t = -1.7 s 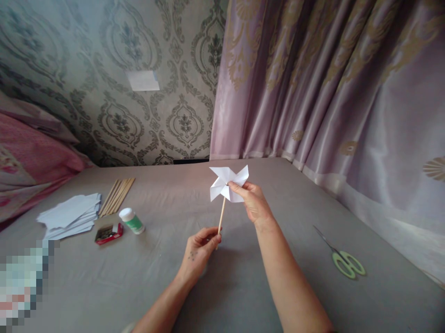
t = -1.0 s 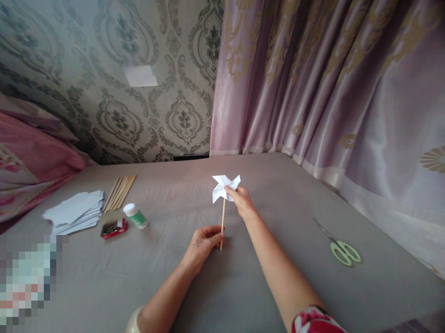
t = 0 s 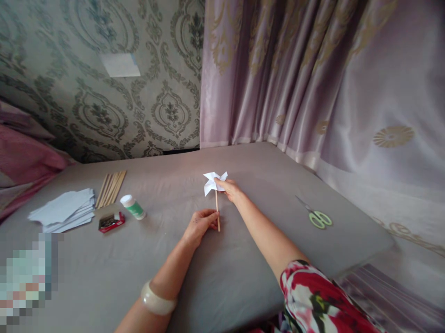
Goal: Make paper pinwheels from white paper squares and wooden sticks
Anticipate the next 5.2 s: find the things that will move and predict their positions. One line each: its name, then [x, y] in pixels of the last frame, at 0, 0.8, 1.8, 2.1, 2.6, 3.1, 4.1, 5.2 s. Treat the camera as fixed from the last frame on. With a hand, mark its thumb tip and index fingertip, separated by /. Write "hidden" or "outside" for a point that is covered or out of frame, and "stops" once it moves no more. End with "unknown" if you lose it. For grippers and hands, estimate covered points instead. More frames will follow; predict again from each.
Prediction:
white paper pinwheel on wooden stick: [216, 188] [190, 176] [240, 156] [268, 151] [266, 151] hidden hidden [260, 157]
left hand: [223, 212]/[221, 215] [211, 203]/[209, 204] [206, 201]/[203, 203] [207, 203]/[206, 204] [207, 203]/[206, 205] [207, 203]/[206, 205] [207, 203]/[207, 205] [208, 214]/[212, 211]
right hand: [214, 177]/[215, 182] [213, 214]/[212, 214] [251, 183]/[251, 184] [272, 170]/[276, 169] [271, 166]/[276, 165] unknown

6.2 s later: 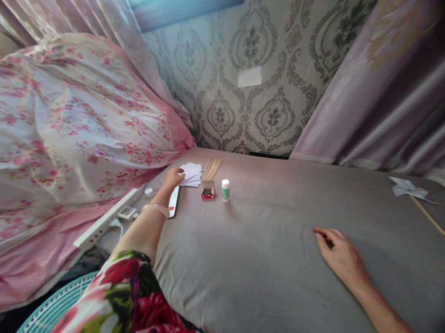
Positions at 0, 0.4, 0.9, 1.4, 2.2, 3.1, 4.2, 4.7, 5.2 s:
white paper square: hidden hidden hidden [190, 170] [191, 133] [309, 221] [309, 216] [300, 210] [296, 210]
left hand: [184, 175]/[185, 173] [191, 178]/[189, 171] [191, 180]/[189, 175] [192, 170]/[189, 168] [182, 144]/[183, 141] [302, 216]/[305, 220] [314, 232]/[307, 233] [302, 224]/[296, 224] [297, 224]/[294, 223]
right hand: [319, 235]/[313, 231] [319, 234]/[311, 230] [318, 234]/[311, 230] [318, 234]/[311, 230] [318, 233]/[310, 230] [331, 225]/[320, 226] [339, 224]/[333, 223] [376, 237]/[365, 233] outside

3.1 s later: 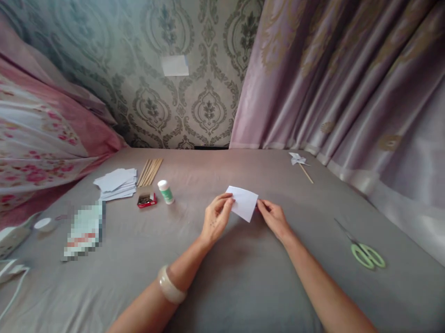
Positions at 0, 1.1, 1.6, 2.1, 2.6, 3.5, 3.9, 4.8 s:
white paper square: [241, 203] [241, 198] [234, 196] [231, 196] [230, 196] [225, 174] [220, 177] [227, 182]
green-handled scissors: [358, 247] [358, 247] [358, 247] [358, 247] [355, 246] [256, 198] [242, 219] [238, 220]
left hand: [233, 201]/[237, 203] [244, 211]/[242, 213] [236, 207]/[233, 208] [233, 208]/[232, 208] [234, 210]/[232, 206] [230, 191]/[226, 195] [224, 193]/[221, 198] [230, 197]/[229, 198]
right hand: [256, 201]/[251, 204] [259, 199]/[258, 198] [280, 201]/[276, 200] [359, 253]/[359, 253] [354, 248]/[374, 258] [249, 202]/[253, 212] [239, 222]/[239, 232] [234, 230]/[240, 237]

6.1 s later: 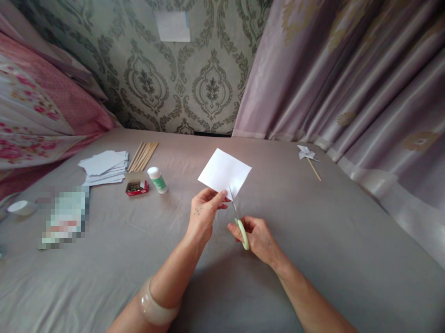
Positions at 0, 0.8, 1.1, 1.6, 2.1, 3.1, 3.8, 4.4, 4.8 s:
white paper square: [225, 173] [229, 173] [232, 176] [232, 177] [234, 179] [233, 177] [237, 191] [248, 193] [255, 188]
green-handled scissors: [238, 219] [240, 219] [241, 217] [242, 217] [241, 218] [242, 217] [276, 195] [278, 199] [287, 199]
left hand: [229, 192]/[227, 192] [231, 193]/[230, 196] [235, 195]/[234, 198] [236, 196]/[233, 199] [229, 190]/[227, 200] [233, 193]/[229, 195] [229, 193]/[228, 193] [238, 194]/[235, 192] [255, 211]/[250, 213]
right hand: [226, 228]/[238, 235] [228, 225]/[240, 234] [230, 223]/[241, 233] [230, 223]/[242, 234] [230, 224]/[243, 234] [230, 224]/[241, 234] [262, 198]/[262, 205] [261, 201]/[266, 208] [268, 199]/[270, 207]

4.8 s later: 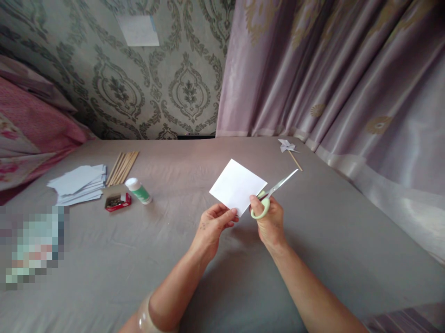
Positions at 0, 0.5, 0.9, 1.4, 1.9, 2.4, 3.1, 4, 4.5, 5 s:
white paper square: [238, 187] [201, 171] [207, 175] [208, 176] [208, 178] [207, 178] [215, 178] [220, 180] stops
green-handled scissors: [269, 194] [233, 213] [227, 224] [228, 220] [228, 219] [228, 219] [231, 217] stops
left hand: [239, 210]/[235, 213] [210, 193]/[207, 199] [216, 196]/[212, 202] [218, 197]/[214, 203] [218, 197]/[214, 204] [219, 196]/[215, 201] [223, 200]/[219, 196] [227, 204]/[223, 201] stops
right hand: [251, 197]/[255, 204] [225, 219]/[229, 224] [216, 232]/[227, 235] [216, 232]/[229, 233] [216, 231]/[230, 233] [217, 228]/[231, 233] [219, 225]/[232, 231] stops

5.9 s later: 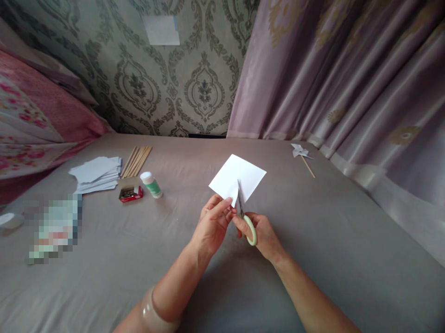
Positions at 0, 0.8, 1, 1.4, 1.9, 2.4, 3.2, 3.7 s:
white paper square: [237, 179] [234, 181] [209, 172] [225, 184] [239, 199] [246, 178] [221, 160] [229, 163]
green-handled scissors: [243, 216] [241, 217] [239, 222] [273, 195] [267, 198] [272, 186] [239, 198] [240, 203]
left hand: [233, 199]/[230, 199] [233, 199]/[229, 199] [215, 191]/[210, 195] [221, 196]/[219, 195] [228, 198]/[228, 199] [244, 197]/[237, 198] [224, 177]/[220, 182] [231, 180]/[228, 182]
right hand: [230, 220]/[241, 232] [228, 224]/[237, 233] [229, 227]/[236, 231] [261, 195]/[256, 200] [253, 200]/[259, 208] [258, 187]/[261, 193] [231, 202]/[238, 211] [230, 207]/[238, 215]

